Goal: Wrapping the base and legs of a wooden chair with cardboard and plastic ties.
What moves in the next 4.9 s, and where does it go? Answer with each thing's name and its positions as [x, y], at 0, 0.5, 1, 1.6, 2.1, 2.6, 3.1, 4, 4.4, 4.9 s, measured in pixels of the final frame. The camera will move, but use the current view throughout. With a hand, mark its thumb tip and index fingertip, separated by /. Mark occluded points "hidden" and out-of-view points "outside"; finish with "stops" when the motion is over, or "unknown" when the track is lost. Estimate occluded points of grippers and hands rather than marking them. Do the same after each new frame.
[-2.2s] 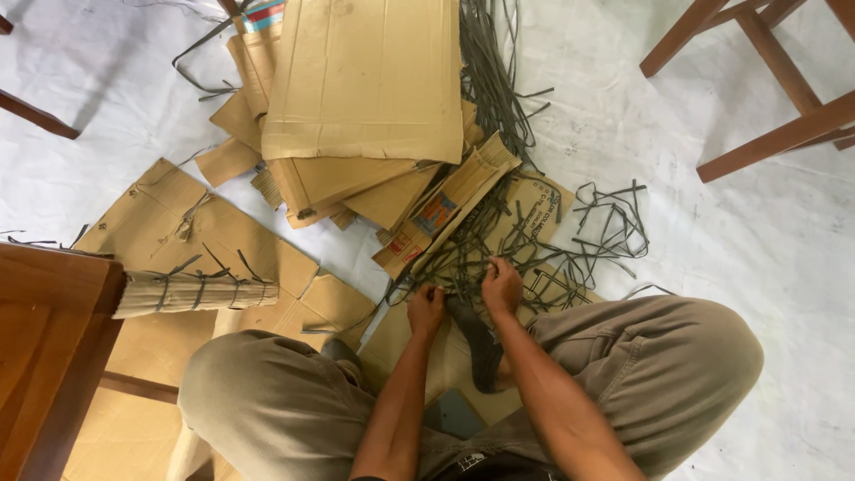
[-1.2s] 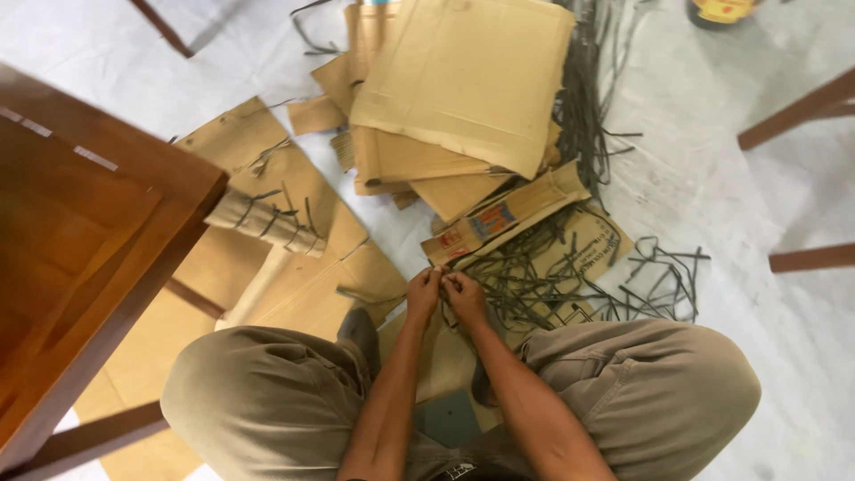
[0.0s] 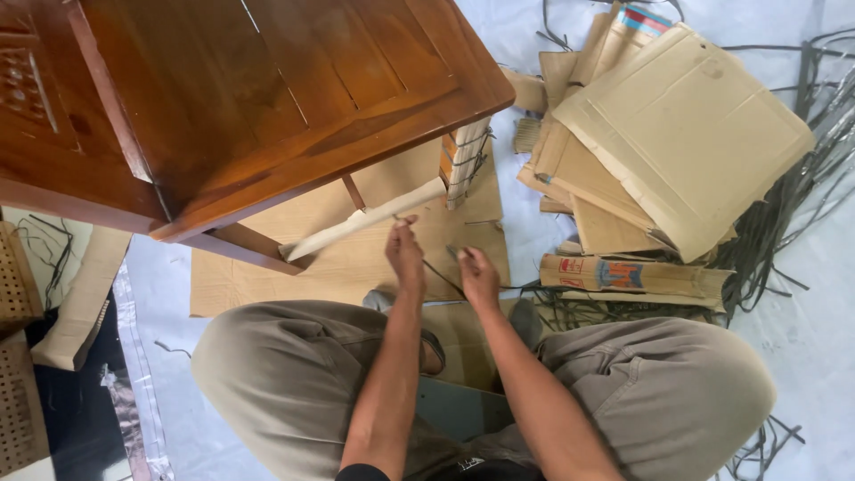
black tie strip: [445, 279] [463, 263] [456, 258] [435, 233] [429, 237] [432, 216] [430, 208] [419, 200] [421, 195] [428, 200]
left hand: [400, 223]/[413, 217] [430, 206]/[420, 180] [415, 216]/[407, 204] [422, 197]/[414, 199] [425, 185]/[424, 188] [422, 192]/[421, 190] [427, 194]/[426, 195] [425, 206]/[425, 207] [423, 210]/[423, 208] [430, 200]/[428, 200]
right hand: [461, 252]/[464, 247] [460, 251]/[460, 254] [454, 250]/[451, 255] [435, 203]/[431, 201] [429, 190]/[429, 202] [433, 205]/[429, 210] [434, 212]/[431, 212] [428, 187]/[430, 189] [423, 180]/[431, 172] [443, 215]/[443, 214]

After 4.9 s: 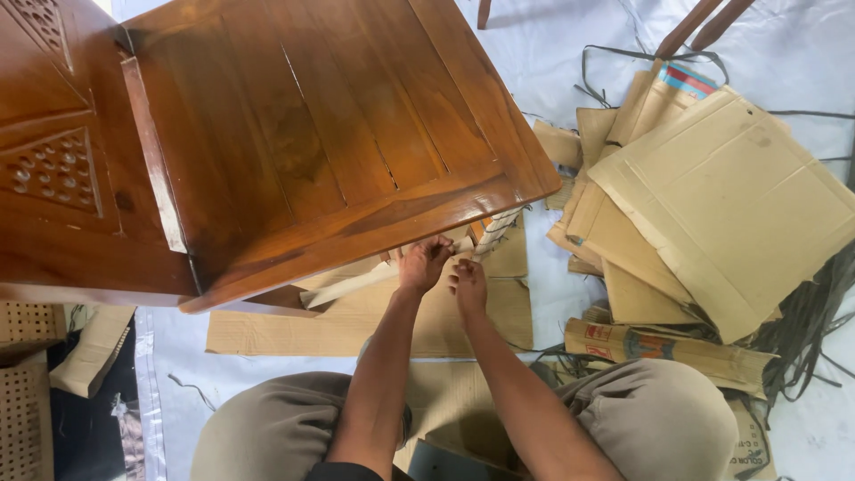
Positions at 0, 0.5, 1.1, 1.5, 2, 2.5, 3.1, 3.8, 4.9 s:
black tie strip: [450, 250] [454, 262] [453, 267] [456, 272] [461, 272] [455, 273] [460, 263] stops
right hand: [463, 266]/[464, 265] [450, 253]/[447, 249] [455, 275]/[453, 280] [460, 287]/[454, 289] [469, 288]/[471, 290] [455, 287]/[458, 285] [461, 275]/[461, 268] stops

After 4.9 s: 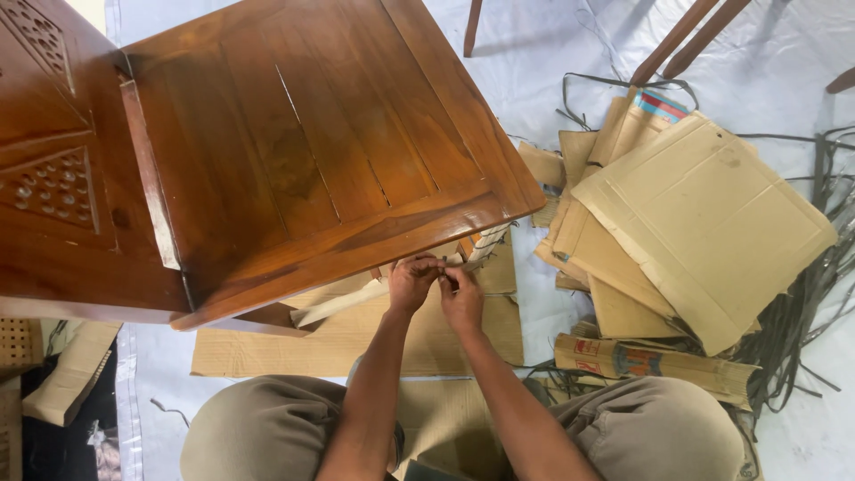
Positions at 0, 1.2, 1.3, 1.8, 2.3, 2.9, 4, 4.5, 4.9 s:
left hand: [441, 269]/[445, 264] [437, 261]/[438, 263] [437, 260]/[436, 260] [435, 257]/[430, 260] [436, 260]/[429, 271] [445, 271]/[438, 266] stops

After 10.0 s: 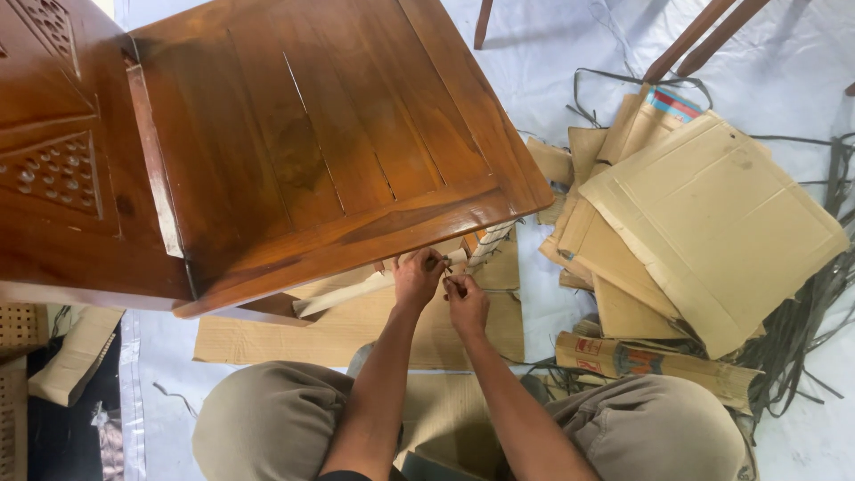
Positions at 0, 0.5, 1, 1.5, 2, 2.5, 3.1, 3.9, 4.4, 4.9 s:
black tie strip: [446, 266] [446, 268] [428, 253] stops
black tie strip: hidden hidden hidden hidden hidden hidden [538, 433] [605, 370] [475, 324] [448, 298]
left hand: [445, 267]/[439, 263] [444, 266]/[435, 262] [465, 283]/[460, 273] [478, 327]/[473, 327] [506, 369]/[500, 365] [506, 388]/[505, 385] [517, 420]/[516, 416] [580, 374]/[585, 371] [484, 291]/[484, 291] [447, 299]/[446, 294]
right hand: [445, 284]/[447, 282] [445, 296]/[444, 293] [462, 335]/[465, 333] [475, 337]/[472, 335] [495, 379]/[496, 373] [549, 429]/[560, 433] [551, 458]/[559, 450] [595, 390]/[603, 381] [472, 324]/[478, 318] [450, 287]/[456, 282]

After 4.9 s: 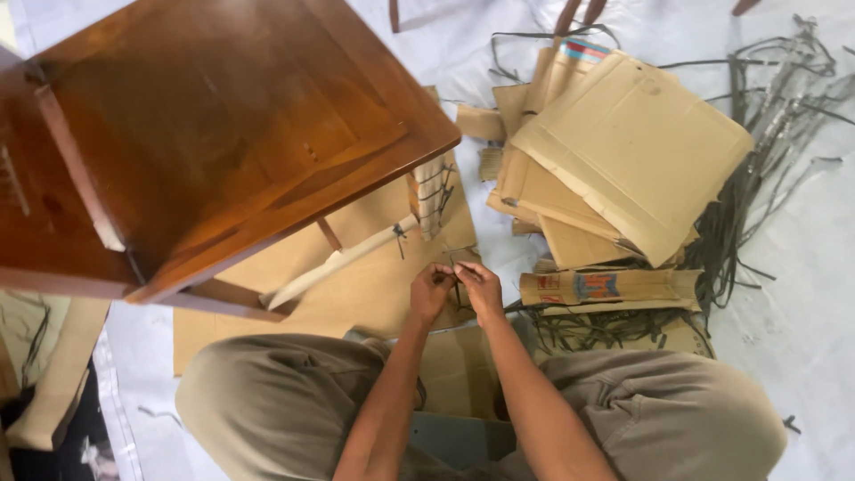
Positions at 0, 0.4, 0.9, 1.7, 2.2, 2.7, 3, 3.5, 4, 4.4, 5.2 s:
black tie strip: [454, 277] [450, 280] [441, 291] [424, 288] [415, 265] [412, 266] [413, 264] [415, 266] [414, 252] [411, 242] [416, 247]
left hand: [454, 277]/[451, 273] [426, 276]/[427, 267] [401, 242]/[394, 242] [410, 249]/[404, 248] [403, 245]/[402, 240] [400, 234]/[397, 236] [405, 247]/[404, 241] [404, 240]/[399, 237] [405, 247]/[403, 242] [410, 249]/[409, 247] [411, 252]/[409, 252]
right hand: [453, 266]/[458, 261] [449, 264]/[452, 263] [429, 267]/[429, 262] [416, 261]/[416, 257] [413, 268]/[415, 269] [416, 268]/[414, 268] [416, 266]/[411, 263] [423, 274]/[422, 275] [416, 257]/[416, 254] [411, 234]/[423, 233] [422, 251]/[422, 248]

